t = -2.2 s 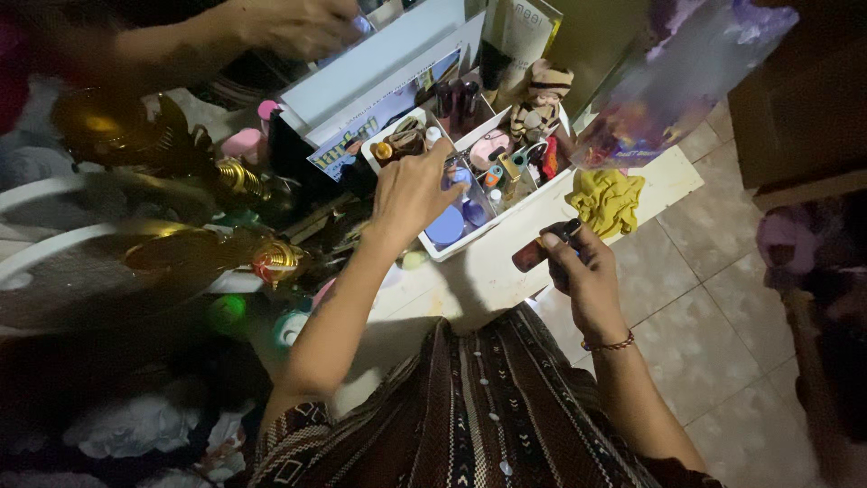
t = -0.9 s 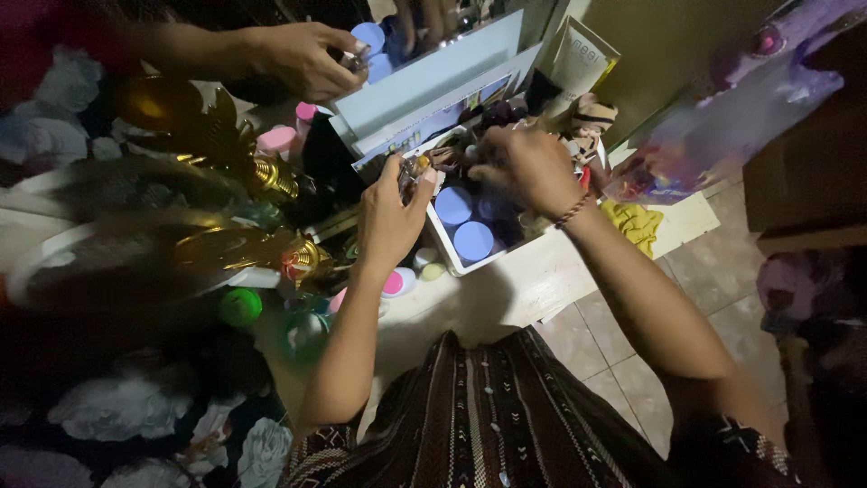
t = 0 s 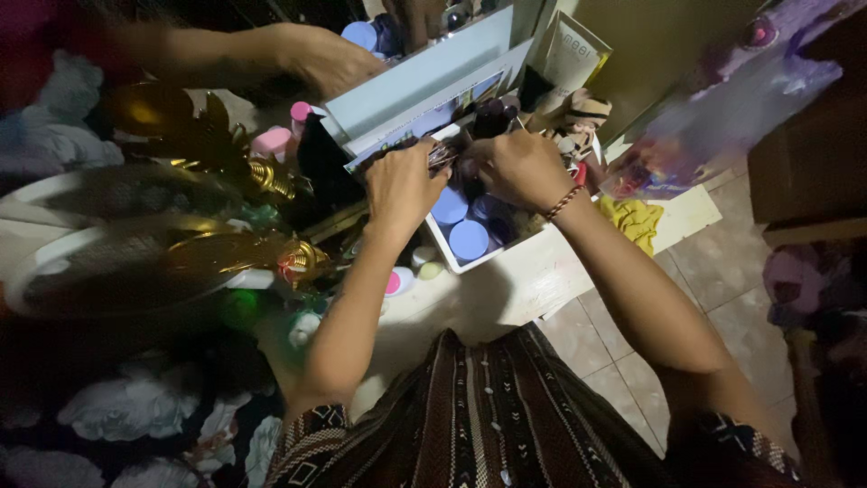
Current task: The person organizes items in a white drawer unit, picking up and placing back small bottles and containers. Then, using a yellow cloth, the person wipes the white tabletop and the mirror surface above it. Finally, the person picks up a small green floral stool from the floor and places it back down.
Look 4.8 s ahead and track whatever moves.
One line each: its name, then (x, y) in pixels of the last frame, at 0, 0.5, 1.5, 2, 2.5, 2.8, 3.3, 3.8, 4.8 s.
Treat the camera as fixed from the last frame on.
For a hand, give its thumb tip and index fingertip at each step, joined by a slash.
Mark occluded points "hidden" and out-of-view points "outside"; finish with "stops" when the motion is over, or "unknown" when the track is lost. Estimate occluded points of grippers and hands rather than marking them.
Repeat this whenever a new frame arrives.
small bright blue container: hidden (505, 158) hidden hidden (495, 143) stops
left hand: (449, 170)/(433, 150) (429, 159)/(426, 157) (425, 140)/(441, 147) (434, 214)/(440, 173) (480, 283)/(485, 232) (436, 221)/(444, 189) (441, 233)/(452, 212) (440, 234)/(451, 214) (442, 230)/(449, 220)
right hand: (476, 167)/(471, 166) (503, 119)/(476, 126) (474, 139)/(478, 134) (471, 208)/(463, 169) (493, 290)/(484, 284) (583, 161)/(584, 153) (555, 117)/(554, 103) (549, 110)/(555, 97) (623, 131)/(622, 127)

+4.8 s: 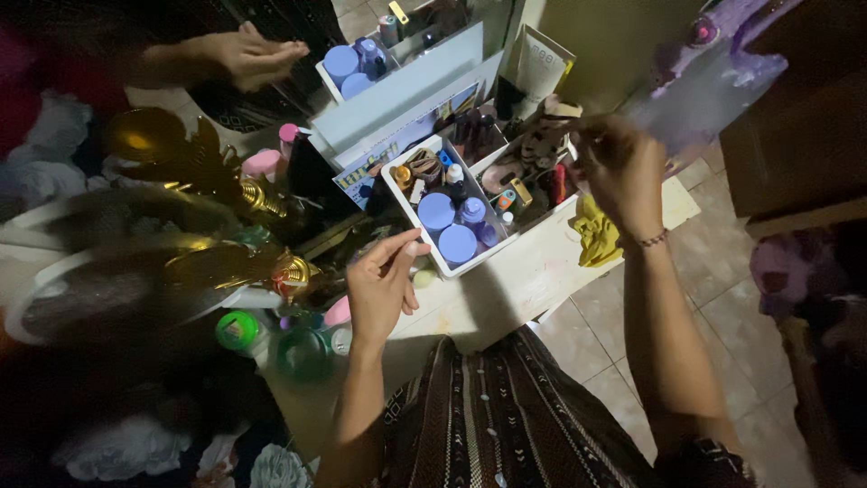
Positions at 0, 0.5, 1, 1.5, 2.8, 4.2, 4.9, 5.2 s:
small bright red item: (558, 183) (558, 183) (561, 166) (581, 173) (539, 122) (576, 188) (563, 179) (559, 182)
left hand: (412, 246)/(419, 235) (417, 229)/(418, 265) (443, 237)/(425, 262) (453, 233)/(452, 223) (454, 235)/(457, 222) (449, 216)/(445, 207) (447, 220)/(439, 205) (444, 221)/(437, 205)
right hand: (575, 136)/(574, 132) (572, 188)/(574, 187) (549, 184)/(557, 181) (578, 185)/(580, 171) (523, 129)/(533, 116) (570, 191)/(578, 186) (556, 197)/(564, 194) (552, 200)/(563, 200)

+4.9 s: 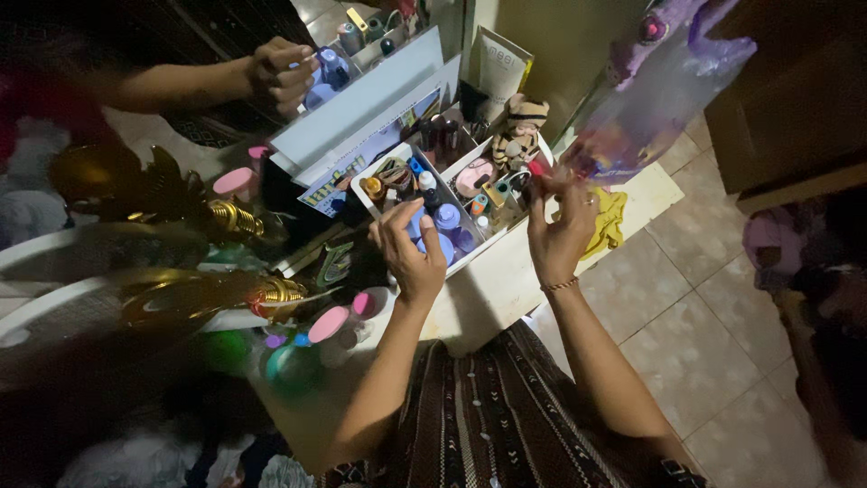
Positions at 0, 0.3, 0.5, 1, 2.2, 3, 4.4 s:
left hand: (425, 216)/(416, 201) (422, 217)/(414, 202) (411, 218)/(402, 204) (398, 225)/(389, 207) (440, 245)/(416, 216) (439, 247)/(415, 216) (444, 243)/(422, 213)
right hand: (536, 186)/(543, 183) (533, 189)/(544, 188) (535, 186)/(547, 194) (537, 185)/(549, 195) (457, 234)/(457, 214) (460, 236)/(460, 214) (495, 236)/(483, 233)

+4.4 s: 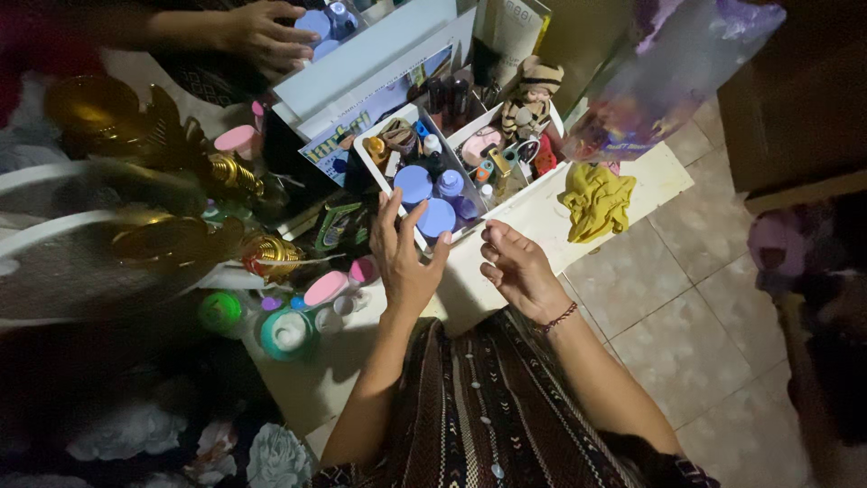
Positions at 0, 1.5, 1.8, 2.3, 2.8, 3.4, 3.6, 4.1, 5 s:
yellow cloth with cartoon print: (597, 201) (524, 246) (511, 253) (508, 250) (507, 268) (517, 269) (515, 269) (511, 271) (504, 283)
left hand: (445, 236)/(423, 204) (510, 278)/(497, 264) (506, 271)/(509, 264) (489, 253)/(505, 251) (491, 261)/(487, 249) (503, 273)/(510, 269) (505, 274)/(506, 264) (504, 273)/(504, 263) (495, 276)/(489, 263)
right hand: (498, 231)/(487, 227) (532, 262)/(535, 258) (507, 283)/(505, 272) (511, 291)/(514, 277) (553, 288)/(548, 276) (515, 306)/(516, 276) (518, 307)/(520, 282) (518, 299)/(529, 292) (532, 302)/(535, 311)

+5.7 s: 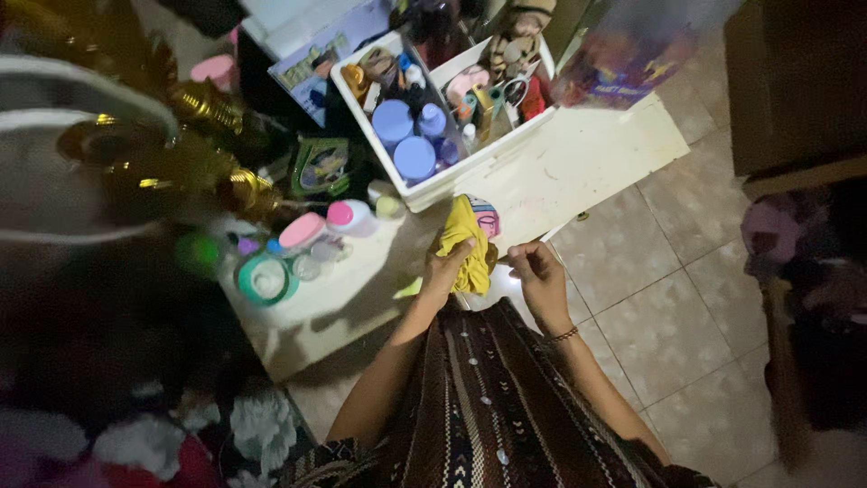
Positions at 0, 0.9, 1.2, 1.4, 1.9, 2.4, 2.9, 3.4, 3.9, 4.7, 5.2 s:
yellow cloth with cartoon print: (469, 241) (356, 274) (349, 263) (379, 259) (463, 229) (506, 167) (571, 88) (631, 15) (728, 55) outside outside
left hand: (470, 242)/(464, 228) (374, 297)/(350, 275) (368, 291)/(349, 258) (408, 281)/(379, 248) (470, 257)/(469, 220) (520, 199)/(515, 161) (580, 113)/(570, 75) (646, 47)/(644, 3) (713, 83)/(700, 48) (617, 56)/(599, 30) (610, 47)/(595, 18)
right hand: (514, 252)/(512, 256) (499, 282)/(501, 286) (511, 296)/(510, 300) (525, 306)/(525, 311) (531, 308)/(529, 313) (543, 262)/(540, 265) (644, 189)/(638, 194) (707, 157)/(700, 164) (737, 73)/(736, 65) outside outside

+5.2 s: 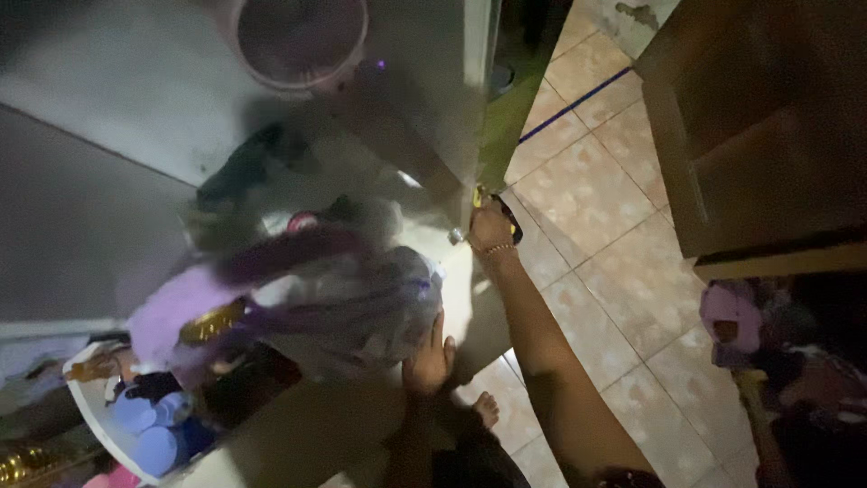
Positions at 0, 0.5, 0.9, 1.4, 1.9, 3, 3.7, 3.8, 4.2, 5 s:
yellow cloth with cartoon print: (493, 207) (527, 311) (490, 325) (445, 390) (407, 414) (359, 424) (310, 461) (297, 471) outside outside
left hand: (448, 332)/(434, 302) (441, 346)/(430, 316) (383, 438)/(378, 407) (349, 480)/(337, 448) outside/(291, 472) outside outside outside outside outside/(132, 458)
right hand: (463, 220)/(468, 204) (524, 332)/(523, 308) (481, 351)/(491, 322) (417, 420)/(431, 385) (387, 447)/(394, 414) (347, 452)/(356, 417) (289, 487)/(297, 450) outside/(284, 458) outside outside

